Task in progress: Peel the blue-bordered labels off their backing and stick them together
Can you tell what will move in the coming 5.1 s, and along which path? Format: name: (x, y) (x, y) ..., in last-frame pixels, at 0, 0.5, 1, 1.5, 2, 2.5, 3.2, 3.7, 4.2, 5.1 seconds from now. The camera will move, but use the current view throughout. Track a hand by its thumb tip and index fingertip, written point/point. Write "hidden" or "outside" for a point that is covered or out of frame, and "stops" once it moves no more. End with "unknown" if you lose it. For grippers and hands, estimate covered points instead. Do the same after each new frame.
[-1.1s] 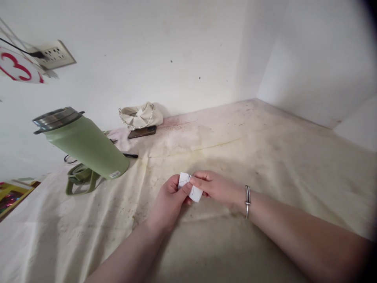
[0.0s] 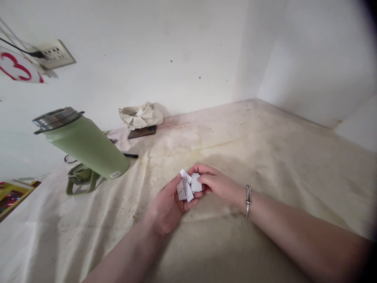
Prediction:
bunch of blue-bordered label pieces: (189, 186) (188, 188) (173, 183) (171, 181) (175, 185) (177, 185) (190, 190) (200, 198) (200, 184) (201, 191)
left hand: (184, 175)/(197, 179) (195, 185)/(194, 183) (161, 167)/(173, 170) (162, 168)/(177, 167) (160, 167)/(174, 166) (161, 167)/(177, 166) (156, 166)/(172, 166) (189, 188)/(191, 171) (195, 192)/(196, 177) (190, 201)/(190, 188)
right hand: (195, 178)/(189, 177) (190, 178)/(194, 184) (196, 167)/(196, 172) (197, 166)/(197, 171) (197, 166)/(197, 171) (197, 166)/(198, 171) (197, 167)/(197, 171) (206, 159)/(205, 162) (211, 155)/(210, 158) (239, 168)/(234, 164)

